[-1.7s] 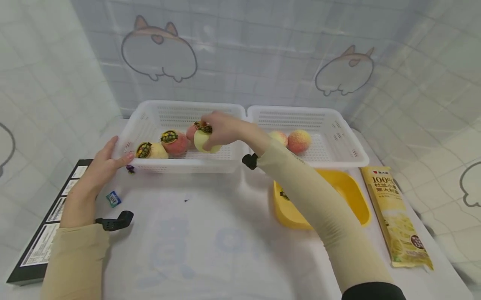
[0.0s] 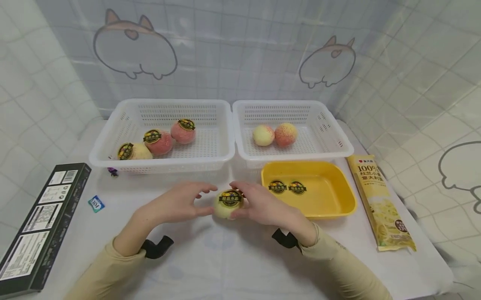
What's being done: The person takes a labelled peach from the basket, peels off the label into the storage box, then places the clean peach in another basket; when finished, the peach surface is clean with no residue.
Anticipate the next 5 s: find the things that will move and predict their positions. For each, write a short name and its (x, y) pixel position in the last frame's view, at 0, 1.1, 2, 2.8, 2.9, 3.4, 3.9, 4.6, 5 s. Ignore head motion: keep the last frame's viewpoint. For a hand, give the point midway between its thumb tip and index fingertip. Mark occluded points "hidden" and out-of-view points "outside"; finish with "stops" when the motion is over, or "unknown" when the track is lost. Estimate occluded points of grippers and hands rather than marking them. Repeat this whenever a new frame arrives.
black and gold sticker: (231, 198) (230, 199) (307, 184) (317, 189) stops
left hand: (208, 201) (223, 205) (221, 206) (222, 206) (222, 205) (221, 205) (222, 204) (222, 204) (205, 189)
right hand: (223, 202) (226, 197) (303, 183) (312, 185) (311, 184) (314, 192) (292, 183) (226, 205) (225, 206)

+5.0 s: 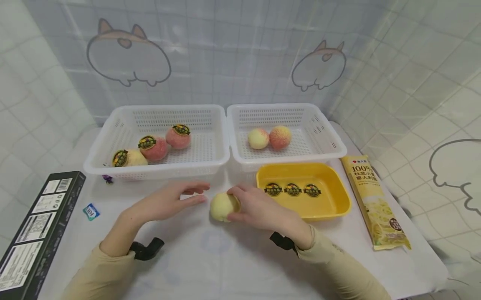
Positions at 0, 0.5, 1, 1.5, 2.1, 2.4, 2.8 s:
pale yellow peach: (223, 208) (224, 209) (223, 209) (238, 189) (268, 135) (291, 124) (304, 131)
left hand: (200, 193) (107, 148) (86, 152) stops
right hand: (220, 209) (218, 212) (215, 212) (231, 191) (261, 133) (284, 122) (298, 130)

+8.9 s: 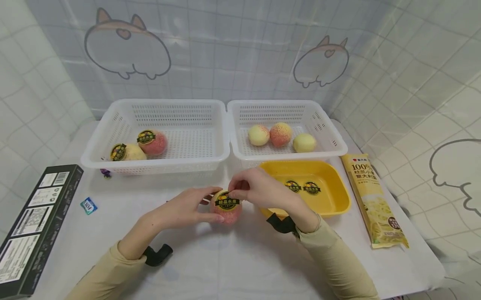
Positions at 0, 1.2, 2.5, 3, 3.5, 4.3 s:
black and gold sticker: (227, 201) (278, 202) (276, 206) stops
left hand: (217, 206) (215, 206) (215, 207) (214, 207) (215, 208) (157, 159)
right hand: (223, 198) (274, 199) (270, 202) (276, 202) (244, 197) (223, 213)

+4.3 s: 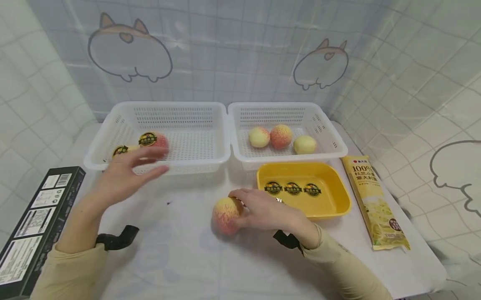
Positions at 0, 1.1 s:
pink-red peach: (228, 216) (258, 130)
left hand: (158, 160) (91, 149)
right hand: (223, 215) (249, 124)

